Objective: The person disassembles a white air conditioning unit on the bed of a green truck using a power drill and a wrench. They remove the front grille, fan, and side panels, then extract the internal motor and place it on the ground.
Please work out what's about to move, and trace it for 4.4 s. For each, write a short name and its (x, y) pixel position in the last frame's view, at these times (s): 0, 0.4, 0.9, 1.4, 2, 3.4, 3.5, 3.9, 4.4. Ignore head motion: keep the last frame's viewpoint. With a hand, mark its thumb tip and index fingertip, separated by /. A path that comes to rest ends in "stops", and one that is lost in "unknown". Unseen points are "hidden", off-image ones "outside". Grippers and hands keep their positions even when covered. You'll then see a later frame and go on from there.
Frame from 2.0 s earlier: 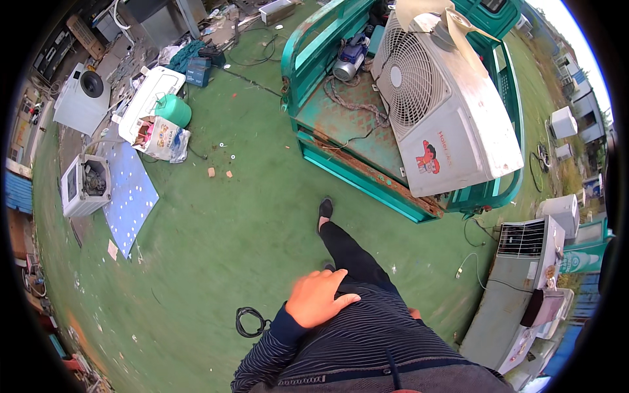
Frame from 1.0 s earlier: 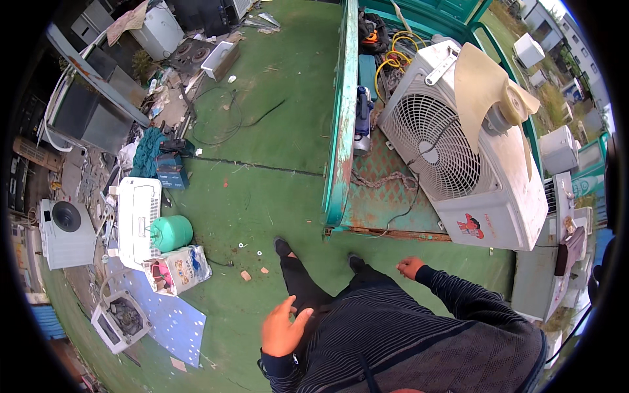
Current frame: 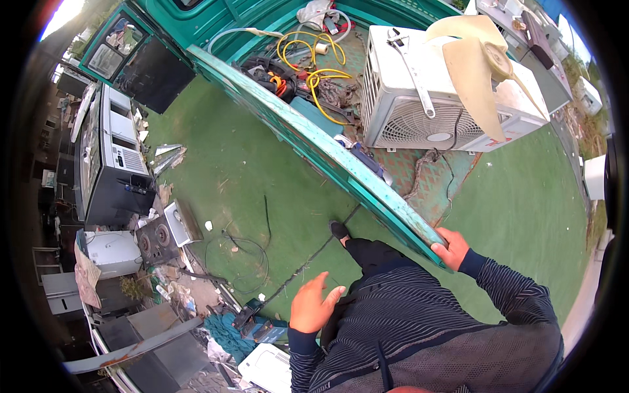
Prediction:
cordless power drill: hidden hidden hidden (291, 124) (291, 124) (306, 104) (303, 96) (300, 70) (359, 13)
teal plastic case: (316, 116) (316, 116) (316, 116) (318, 123) (321, 129) (342, 116) stops
left hand: (341, 291)/(324, 276) (285, 217)/(275, 196) (216, 134)/(217, 126) (226, 57)/(229, 56) (225, 61)/(229, 59) (227, 61)/(230, 56) stops
right hand: (433, 250)/(434, 237) (402, 179)/(401, 188) (319, 122)/(328, 133) (303, 129)/(317, 110) (301, 132)/(310, 136) (313, 94)/(320, 107) (312, 87)/(314, 100) (304, 75)/(318, 82) (390, 27)/(387, 36)

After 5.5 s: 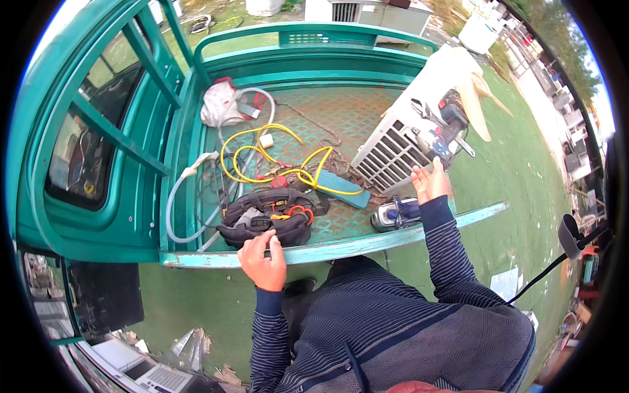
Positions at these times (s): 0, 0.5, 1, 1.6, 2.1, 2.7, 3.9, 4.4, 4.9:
left hand: (273, 242)/(272, 236) (241, 326)/(236, 317) (190, 339)/(188, 332) (123, 315)/(122, 307) (88, 250)/(90, 247) (65, 139)/(67, 137) (70, 169)/(70, 170) unknown
right hand: (436, 157)/(430, 162) (198, 273)/(193, 257) (57, 204)/(66, 186) (110, 150)/(132, 133) unknown

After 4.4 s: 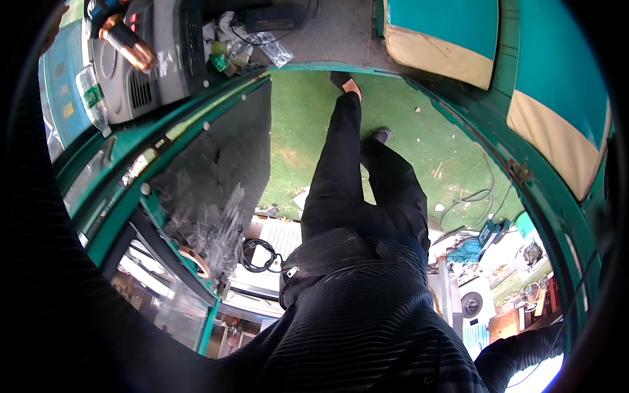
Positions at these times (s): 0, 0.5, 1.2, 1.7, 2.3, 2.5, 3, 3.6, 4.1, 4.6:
long screwdriver bit: hidden outside (542, 334) (598, 234) hidden hidden hidden hidden hidden hidden

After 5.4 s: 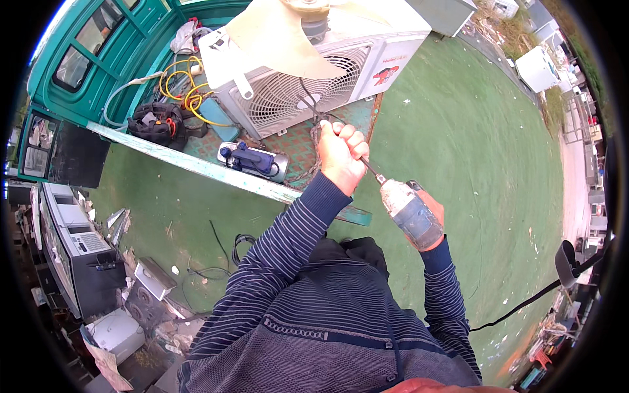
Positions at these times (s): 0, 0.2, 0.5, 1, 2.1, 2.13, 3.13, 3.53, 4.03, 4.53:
cordless power drill: (411, 213) (392, 193) (380, 190) (402, 190) (381, 180) (381, 180) (354, 196) (371, 182) (363, 188) (372, 193)
long screwdriver bit: (349, 145) (315, 129) (310, 129) (341, 117) (330, 102) (330, 102) (312, 106) (324, 99) (323, 104) (316, 126)
left hand: (322, 122)/(339, 130) (298, 118)/(313, 122) (293, 119)/(306, 124) (318, 104)/(333, 110) (312, 87)/(327, 96) (312, 87)/(327, 96) (303, 92)/(312, 100) (310, 88)/(326, 92) (286, 62)/(295, 58) (279, 72)/(282, 74)
right hand: (397, 212)/(402, 192) (376, 195)/(380, 174) (369, 195)/(370, 174) (389, 192)/(396, 169) (374, 179)/(372, 157) (375, 179)/(373, 157) (353, 191)/(353, 175) (363, 181)/(367, 159) (360, 184)/(357, 166) (367, 193)/(364, 181)

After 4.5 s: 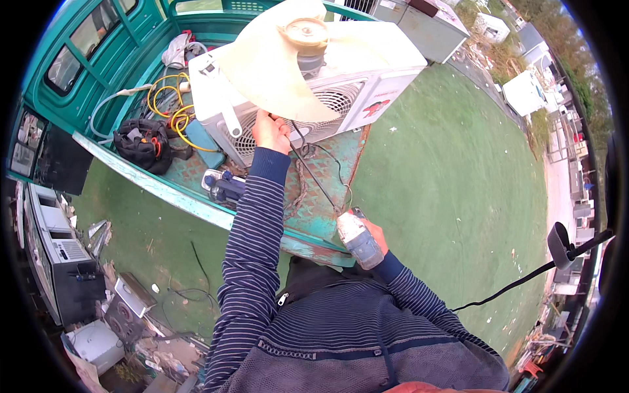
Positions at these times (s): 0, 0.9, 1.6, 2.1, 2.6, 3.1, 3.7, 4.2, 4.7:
cordless power drill: (359, 239) (453, 223) (477, 148) (465, 101) (441, 61) (404, 26) (358, 5) outside outside
long screwdriver bit: (305, 165) (400, 181) (442, 95) (428, 72) (411, 52) (385, 30) (362, 23) (355, 19) (354, 14)
left hand: (271, 104)/(274, 107) (350, 163)/(354, 164) (426, 71)/(429, 71) (411, 53)/(414, 53) (402, 41)/(403, 41) (379, 29)/(377, 28) (370, 33)/(364, 38) (369, 33)/(365, 38) (376, 43)/(371, 42)
right hand: (352, 234)/(349, 222) (448, 229)/(445, 216) (470, 150)/(469, 140) (461, 108)/(458, 96) (443, 70)/(434, 60) (408, 31)/(399, 28) (364, 9)/(358, 10) outside/(345, 2) outside

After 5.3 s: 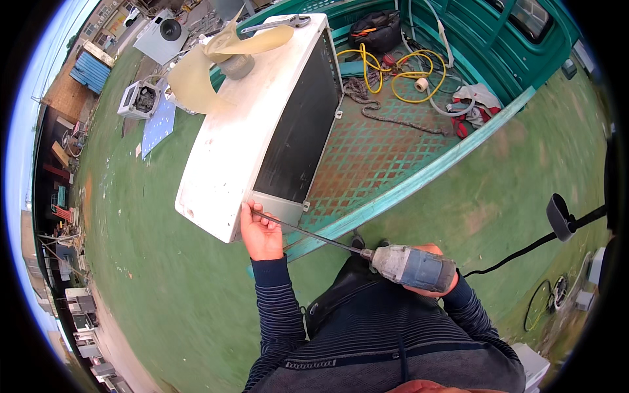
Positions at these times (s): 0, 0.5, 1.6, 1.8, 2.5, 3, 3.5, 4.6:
cordless power drill: (411, 267) (524, 134) (427, 96) (428, 96) (431, 73) (447, 70) (430, 81) (419, 86)
long screwdriver bit: (308, 233) (396, 50) (362, 51) (361, 51) (358, 42) (397, 23) (379, 41) (376, 48)
left hand: (244, 203)/(253, 204) (261, 43)/(275, 37) (314, 44)/(315, 42) (313, 45)/(315, 42) (307, 40)/(311, 38) (304, 39)/(310, 38) (302, 38)/(310, 39) (344, 53)/(347, 51)
right hand: (405, 285)/(399, 262) (522, 143)/(506, 130) (422, 88)/(413, 90) (422, 87)/(413, 90) (423, 73)/(417, 75) (439, 63)/(432, 64) (422, 77)/(417, 76) (410, 84)/(408, 80)

